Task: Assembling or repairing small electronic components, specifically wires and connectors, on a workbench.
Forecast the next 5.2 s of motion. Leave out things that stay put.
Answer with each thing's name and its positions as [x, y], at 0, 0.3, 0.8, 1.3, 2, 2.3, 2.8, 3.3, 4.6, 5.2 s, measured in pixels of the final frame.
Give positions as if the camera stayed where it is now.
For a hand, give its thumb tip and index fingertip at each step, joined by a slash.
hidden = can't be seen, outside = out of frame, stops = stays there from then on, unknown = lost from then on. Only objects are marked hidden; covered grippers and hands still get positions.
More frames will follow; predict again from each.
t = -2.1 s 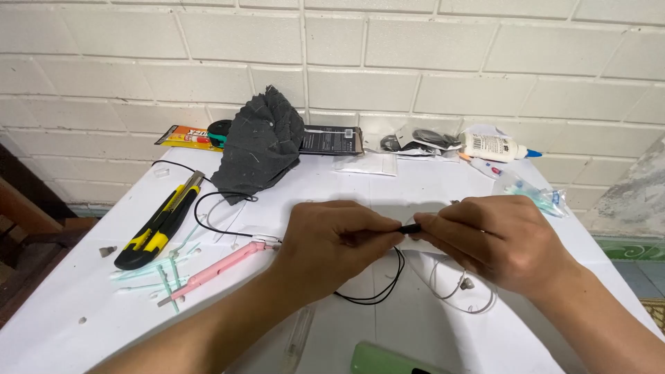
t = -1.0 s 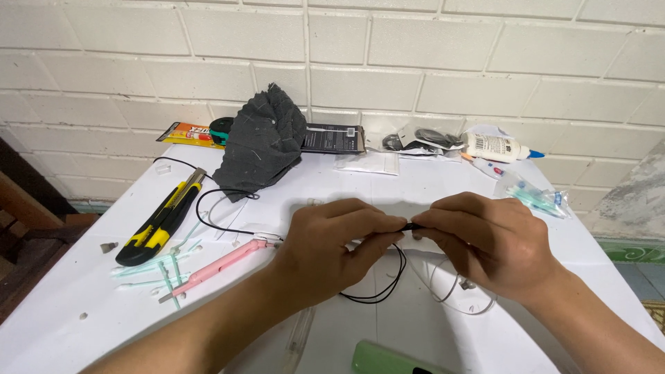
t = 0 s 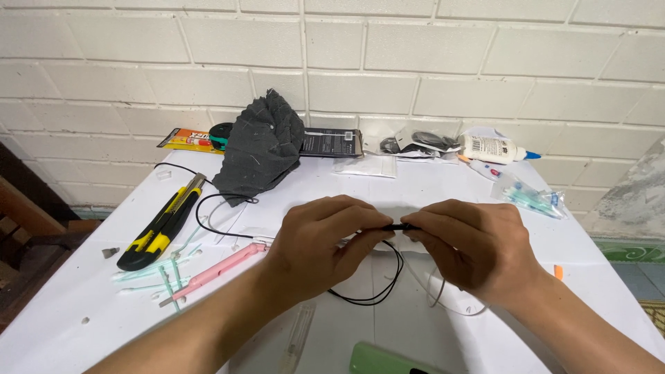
black connector sleeve with pale cable: [398, 226] [399, 225] [407, 216] [399, 229] [389, 252] [389, 253] [399, 256] [412, 220] [412, 218] [416, 214]
thin white earphone wire: [265, 241] [265, 241] [265, 241] [265, 241] [265, 241] [265, 241] [265, 241] [360, 208] [369, 180] [300, 153]
left hand: [388, 230]/[386, 223] [387, 230]/[384, 224] [382, 226]/[376, 214] [380, 227]/[390, 220] [370, 250]/[384, 247] [374, 251]/[383, 252] [379, 247]/[385, 250] [342, 235]/[349, 233] [360, 206]/[371, 194] [276, 183]/[275, 140]
right hand: [412, 229]/[410, 219] [409, 231]/[407, 214] [417, 224]/[416, 211] [410, 238]/[408, 221] [403, 256]/[389, 245] [399, 261]/[388, 248] [394, 268]/[393, 265] [412, 236]/[411, 225] [404, 228]/[412, 217] [414, 222]/[422, 215]

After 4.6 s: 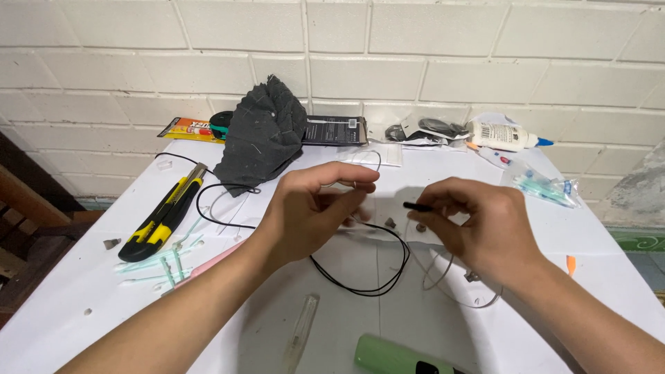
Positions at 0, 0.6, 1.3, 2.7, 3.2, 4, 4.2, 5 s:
black connector sleeve with pale cable: [417, 207] [422, 203] [421, 202] [417, 208] [417, 209] [410, 215] stops
thin white earphone wire: [372, 166] [300, 141] [351, 197] [400, 197] [399, 203] [394, 210] stops
left hand: [363, 195]/[374, 182] [277, 172]/[275, 127] [325, 181]/[341, 179] [378, 206]/[385, 200] [370, 202]/[378, 199] [375, 206]/[378, 205] [376, 207]/[378, 205] [379, 210]/[379, 208]
right hand: [409, 217]/[417, 205] [419, 210]/[427, 203] [428, 214]/[423, 200] [423, 218]/[417, 205] [421, 216]/[418, 203] [416, 220]/[412, 208] [415, 222]/[411, 208] [413, 220]/[404, 213]

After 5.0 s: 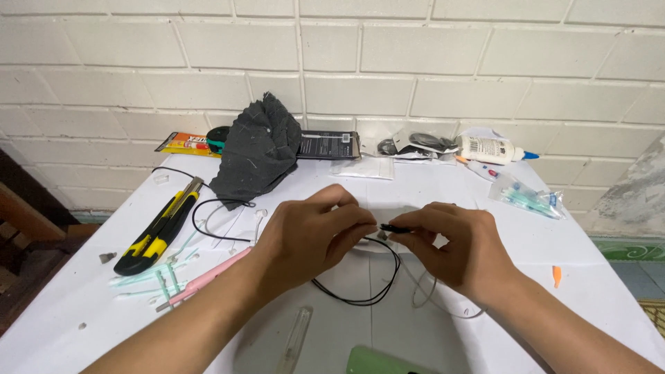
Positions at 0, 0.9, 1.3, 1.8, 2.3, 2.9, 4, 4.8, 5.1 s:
left hand: [367, 222]/[368, 220] [374, 226]/[371, 226] [384, 238]/[383, 221] [373, 224]/[378, 224] [363, 220]/[379, 223] [378, 231]/[379, 224] [368, 217]/[362, 213] [374, 224]/[371, 214] [373, 222]/[374, 218]
right hand: [402, 232]/[392, 225] [390, 236]/[387, 224] [399, 227]/[396, 229] [389, 235]/[394, 222] [395, 237]/[400, 224] [396, 239]/[405, 225] [403, 229]/[405, 217] stops

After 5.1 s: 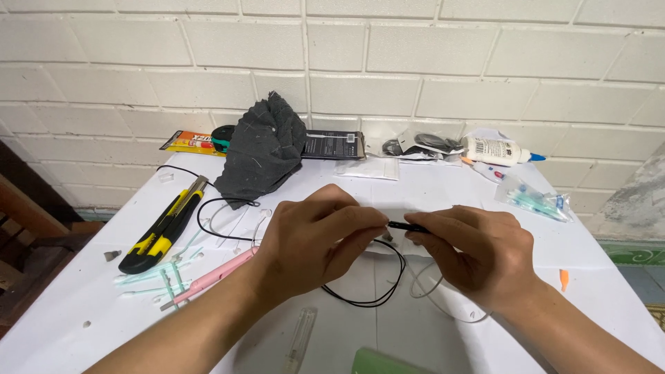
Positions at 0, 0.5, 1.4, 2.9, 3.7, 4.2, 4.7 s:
black connector sleeve with pale cable: [406, 226] [404, 229] [393, 231] [392, 226] [397, 221] stops
thin white earphone wire: [384, 224] [383, 228] [383, 232] [348, 225] [373, 215] [380, 212] [379, 216]
left hand: [380, 225]/[382, 221] [381, 229]/[382, 219] [380, 227]/[387, 221] [375, 227]/[393, 222] [359, 207]/[383, 198] [365, 211]/[372, 208] [332, 207]/[365, 212]
right hand: [410, 233]/[412, 219] [408, 236]/[410, 220] [398, 235]/[396, 225] [392, 234]/[394, 223] [400, 231]/[401, 218] [406, 229]/[406, 215] [407, 231]/[407, 216]

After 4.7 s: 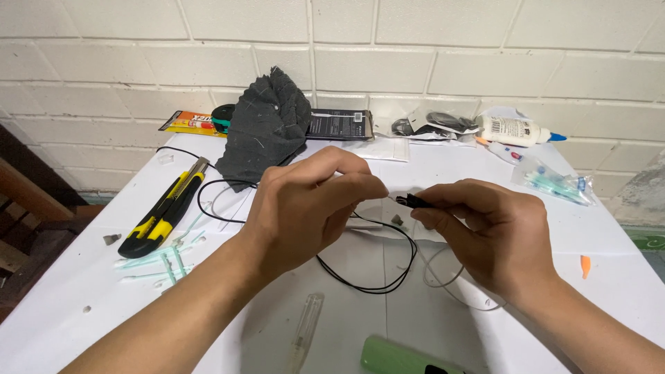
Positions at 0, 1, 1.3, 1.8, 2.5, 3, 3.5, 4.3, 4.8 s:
black connector sleeve with pale cable: [412, 202] [408, 209] [409, 211] [402, 214] [398, 212] [402, 211] [409, 225] [421, 227] [424, 232]
thin white earphone wire: [391, 197] [390, 209] [391, 212] [390, 215] [388, 212] [373, 210] [380, 225] [403, 224] [402, 231]
left hand: [340, 188]/[376, 192] [374, 194]/[386, 201] [373, 206]/[384, 212] [381, 199]/[384, 208] [384, 201]/[392, 204] [389, 203]/[388, 203] [402, 226]/[407, 218] [394, 213]/[406, 212] [409, 230]/[415, 221]
right hand: [419, 214]/[419, 198] [412, 221]/[413, 205] [410, 223]/[411, 208] [413, 228]/[408, 212] [411, 221]/[401, 210] [416, 216]/[419, 207] [429, 222]/[428, 215] [424, 228]/[434, 213] [428, 230]/[442, 217]

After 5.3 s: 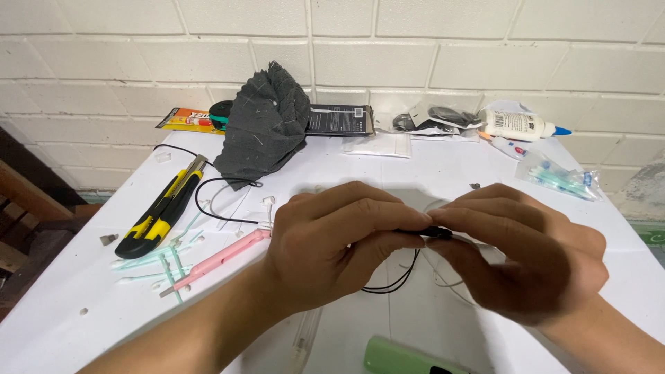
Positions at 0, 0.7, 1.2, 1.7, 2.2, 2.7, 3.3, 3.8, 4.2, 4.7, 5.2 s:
black connector sleeve with pale cable: [432, 232] [438, 221] [437, 213] [436, 208] [437, 208] [431, 221] [422, 225] [417, 223] stops
thin white earphone wire: [401, 231] [420, 227] [422, 222] [417, 223] [418, 224] [382, 221] [402, 226] [403, 226] [406, 224] [377, 215] [386, 226]
left hand: [414, 229]/[421, 218] [408, 221]/[422, 215] [402, 216]/[419, 210] [400, 210]/[419, 210] [402, 215]/[421, 207] [415, 217]/[422, 210] [401, 215]/[414, 214] [398, 214]/[389, 226] [392, 212]/[402, 223] [406, 216]/[396, 225] [408, 228]/[397, 248]
right hand: [420, 228]/[442, 211] [435, 231]/[424, 221] [429, 228]/[418, 213] [432, 224]/[419, 206] [428, 223]/[422, 208] [434, 216]/[441, 214] [439, 221]/[431, 222] [419, 238]/[436, 222] [430, 217]/[420, 258] [427, 218]/[418, 260] [425, 225]/[419, 260]

